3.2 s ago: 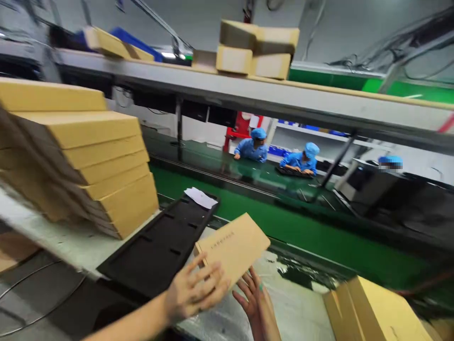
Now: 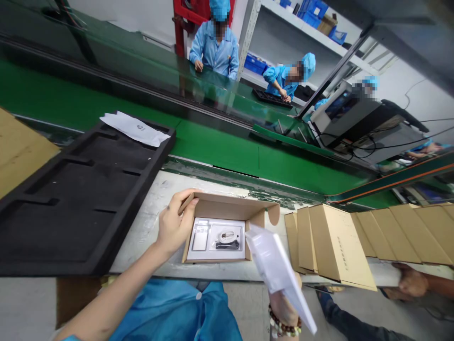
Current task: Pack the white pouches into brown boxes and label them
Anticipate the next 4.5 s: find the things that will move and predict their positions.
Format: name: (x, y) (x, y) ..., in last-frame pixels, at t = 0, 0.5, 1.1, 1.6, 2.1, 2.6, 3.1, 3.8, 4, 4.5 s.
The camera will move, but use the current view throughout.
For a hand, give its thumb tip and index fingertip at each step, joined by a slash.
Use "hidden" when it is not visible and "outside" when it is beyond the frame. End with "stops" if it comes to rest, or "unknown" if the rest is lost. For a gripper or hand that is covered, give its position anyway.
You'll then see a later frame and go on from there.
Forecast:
molded plastic tray insert: hidden (217, 241) (209, 249) (217, 229) stops
white pouch: (135, 129) (135, 129) (135, 129) (127, 124) (179, 253) (215, 250) (215, 265) (217, 259) (212, 254) (194, 258)
left hand: (195, 201)/(196, 192) (196, 194)/(199, 184) (146, 162)/(165, 151) (132, 127)/(144, 122) (155, 302)/(162, 321) (186, 276)/(195, 258) (185, 282)/(187, 280) (191, 279)/(198, 277) (186, 270)/(185, 273) (168, 273)/(168, 278)

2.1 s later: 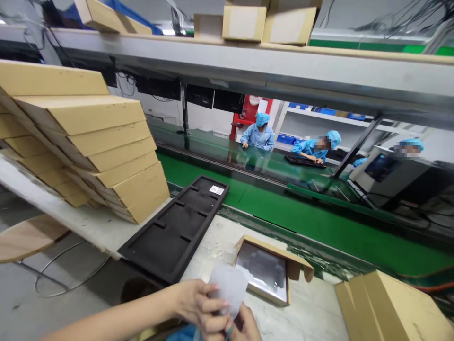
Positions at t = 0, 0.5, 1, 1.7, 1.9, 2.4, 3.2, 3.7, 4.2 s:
white pouch: (228, 287) (258, 292) (259, 308) (261, 302) (256, 295) (241, 291) (241, 309) (255, 271) (261, 271)
left hand: (212, 321)/(219, 337) (240, 297)/(245, 287) (240, 299)/(242, 299) (245, 299)/(250, 296) (241, 288)/(239, 294) (229, 287)/(229, 291) (238, 311)/(243, 298) (258, 280)/(248, 258) (259, 281)/(248, 257)

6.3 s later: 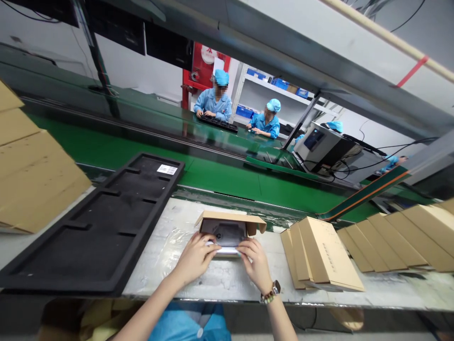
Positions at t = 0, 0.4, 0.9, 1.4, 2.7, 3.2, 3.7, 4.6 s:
brown cardboard box: (225, 235) (224, 234) (222, 248) (230, 222) (221, 245) (220, 238) stops
white barcode label: (167, 170) (167, 170) (167, 170) (167, 170) (167, 170) (167, 171) (191, 184) (215, 267)
left hand: (215, 249)/(222, 248) (199, 233)/(185, 221) (190, 271)/(202, 245) (211, 200)/(209, 207) (219, 288)/(229, 280) (175, 167)/(173, 163) (197, 184)/(197, 180) (223, 276)/(236, 248)
right hand: (244, 251)/(235, 248) (257, 244)/(269, 230) (246, 270)/(246, 245) (258, 208)/(254, 216) (246, 238)/(241, 224) unknown

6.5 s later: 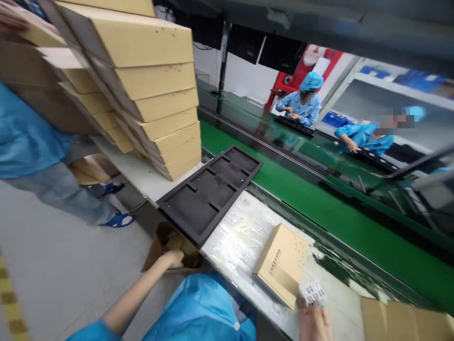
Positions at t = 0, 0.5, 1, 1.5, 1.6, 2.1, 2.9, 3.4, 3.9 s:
brown cardboard box: (282, 263) (289, 266) (295, 281) (284, 272) stops
white barcode label: (312, 292) (326, 309) (328, 311) (304, 284) (304, 284) (296, 279) (292, 276) stops
right hand: (315, 298)/(312, 292) (331, 303)/(321, 292) (355, 320)/(343, 321) (322, 284)/(321, 290) (322, 284)/(322, 290) (314, 280)/(314, 286) (309, 279)/(310, 287) stops

